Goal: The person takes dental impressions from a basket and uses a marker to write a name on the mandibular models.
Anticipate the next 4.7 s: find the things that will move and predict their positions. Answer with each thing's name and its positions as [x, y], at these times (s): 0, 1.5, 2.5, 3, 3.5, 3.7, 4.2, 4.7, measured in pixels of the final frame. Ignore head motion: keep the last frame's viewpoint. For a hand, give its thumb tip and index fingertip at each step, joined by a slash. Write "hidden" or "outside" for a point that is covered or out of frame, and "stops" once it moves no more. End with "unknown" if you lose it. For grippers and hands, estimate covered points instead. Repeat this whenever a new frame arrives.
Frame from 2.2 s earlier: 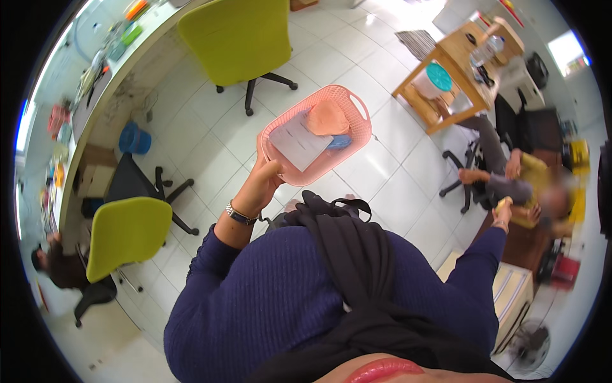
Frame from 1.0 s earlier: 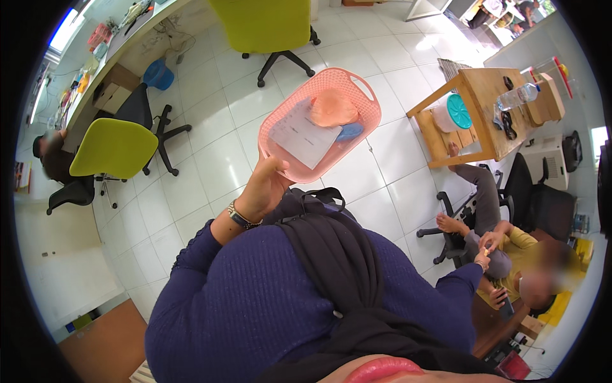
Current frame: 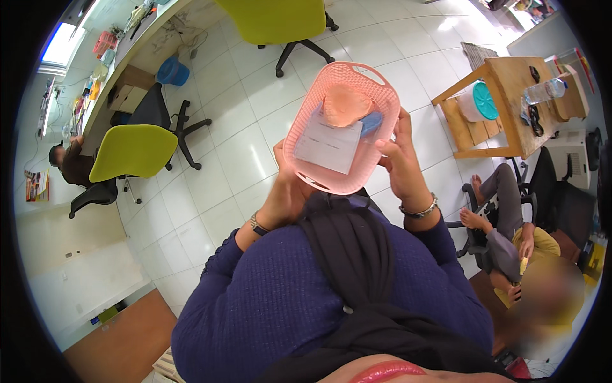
pink plastic basket: [341, 127] [323, 159] [306, 145] [325, 135] [322, 141] [327, 140] [322, 144] [317, 147]
yellow mandibular dental model: [523, 265] [523, 265] [523, 265] [498, 235] [490, 227] [482, 213] [431, 156] [413, 152]
left hand: [295, 164]/[303, 140] [282, 189]/[296, 138] [277, 180]/[283, 135] [298, 169]/[300, 116] [291, 168]/[298, 129] [296, 172]/[297, 121] [294, 172]/[302, 131] [291, 176]/[297, 133]
right hand: [378, 141]/[388, 103] [373, 161]/[370, 96] [473, 182]/[461, 184] [506, 243]/[504, 222] [494, 220]/[494, 211] [485, 200]/[483, 190] [460, 142]/[443, 105] [448, 139]/[431, 97]

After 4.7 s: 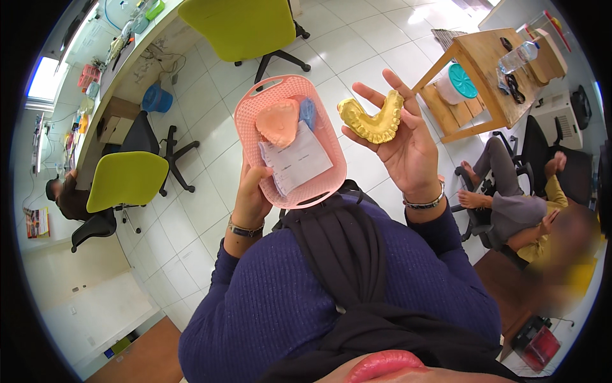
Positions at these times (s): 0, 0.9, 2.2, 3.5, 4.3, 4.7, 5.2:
pink plastic basket: [290, 142] [300, 133] [287, 135] [288, 145] [207, 144] [163, 156] [145, 146]
yellow mandibular dental model: [374, 123] [376, 117] [338, 115] [328, 103] [215, 95] [164, 115] [147, 108]
left hand: [268, 172]/[270, 133] [279, 161]/[276, 118] [267, 163]/[260, 126] [268, 170]/[261, 131] [191, 169]/[190, 136] [151, 178]/[152, 153] [136, 166]/[138, 148]
right hand: [408, 105]/[386, 71] [410, 101]/[386, 70] [367, 87]/[341, 73] [362, 69]/[339, 63] [207, 52]/[183, 63] [125, 88]/[122, 85] [108, 93]/[108, 84]

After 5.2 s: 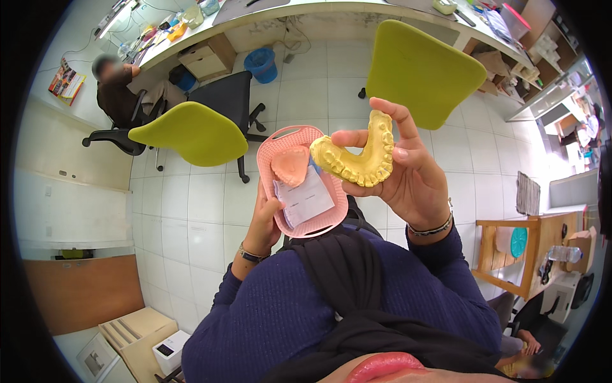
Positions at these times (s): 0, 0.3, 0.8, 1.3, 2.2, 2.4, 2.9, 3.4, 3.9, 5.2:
pink plastic basket: [302, 182] [320, 119] [328, 74] [305, 34] [263, 5] [257, 7] [232, 14] [222, 18] [224, 21] [220, 11]
yellow mandibular dental model: [358, 160] [367, 69] [367, 24] outside outside outside outside outside outside outside
left hand: [282, 204]/[281, 165] [302, 135]/[299, 108] [315, 85]/[308, 69] [288, 41]/[289, 32] [255, 9]/[252, 9] [252, 10]/[248, 12] [227, 15]/[229, 15] [220, 19]/[216, 22] [224, 24]/[212, 33] outside
right hand: [395, 145]/[370, 97] [396, 56]/[374, 33] [382, 4]/[353, 2] outside outside outside outside outside outside outside

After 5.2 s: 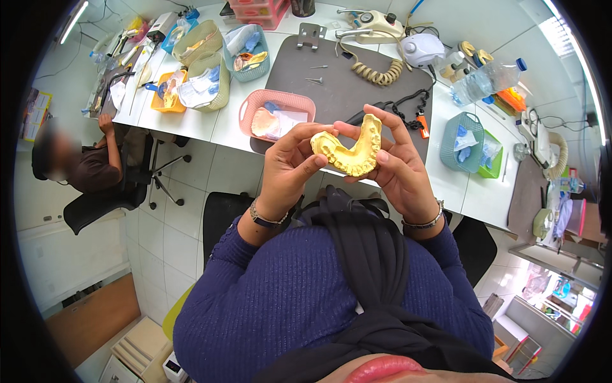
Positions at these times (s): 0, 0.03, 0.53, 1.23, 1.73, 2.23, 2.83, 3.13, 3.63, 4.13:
yellow mandibular dental model: [351, 153] [350, 153] [349, 167] [291, 113] hidden hidden [299, 122] [299, 122] [296, 122] [293, 112]
left hand: [327, 159]/[328, 126] [327, 159]/[327, 127] [334, 184]/[331, 157] [274, 157]/[257, 137] [281, 160]/[264, 137] [285, 161]/[270, 139] [285, 155]/[270, 135] [291, 122]/[289, 111] [295, 116]/[297, 108] [285, 109]/[289, 99]
right hand: [381, 149]/[366, 108] [381, 149]/[366, 108] [358, 163]/[354, 135] [298, 113]/[290, 100] [299, 122]/[297, 118] [298, 117]/[298, 116] [332, 125]/[325, 116] [380, 152]/[379, 143] [414, 184]/[414, 178] [412, 190]/[411, 185]

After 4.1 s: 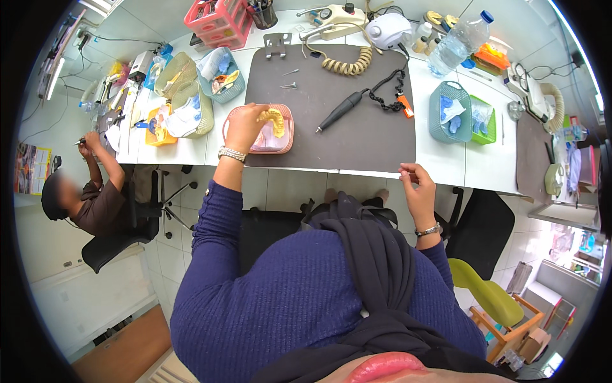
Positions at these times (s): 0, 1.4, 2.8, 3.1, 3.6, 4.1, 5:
yellow mandibular dental model: [273, 121] [486, 299] [494, 322] [492, 321] [488, 320] [484, 324] [477, 316]
left hand: [265, 120]/[267, 109] [470, 314]/[485, 286] [470, 347]/[501, 311] [469, 345]/[499, 310] [479, 329]/[493, 305] [479, 333]/[491, 311] [476, 325]/[482, 300]
right hand: [404, 172]/[403, 166] [483, 318]/[494, 308] [493, 338]/[503, 328] [491, 337]/[502, 328] [486, 335]/[498, 328] [488, 336]/[495, 327] [479, 331]/[490, 318]

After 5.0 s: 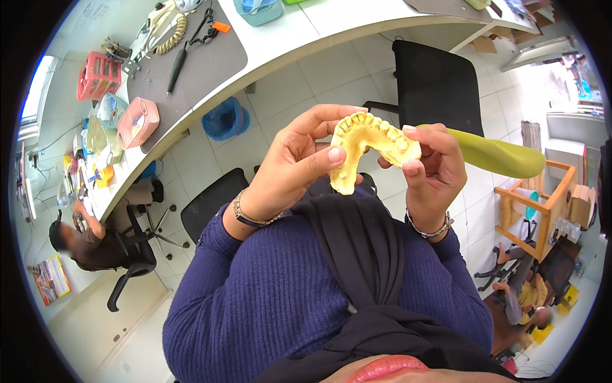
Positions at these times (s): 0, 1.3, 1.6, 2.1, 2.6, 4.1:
yellow mandibular dental model: [369, 141] [158, 109] [150, 108] [140, 119] [143, 118] [153, 114]
left hand: [346, 148]/[358, 110] [144, 126]/[128, 103] [134, 126]/[132, 105] [120, 135]/[129, 121] [126, 134]/[131, 122] [129, 180]/[130, 190]
right hand: [399, 168]/[408, 133] [153, 104]/[148, 96] [144, 110]/[142, 97] [134, 120]/[133, 105] [136, 117]/[135, 105] [152, 102]/[155, 89]

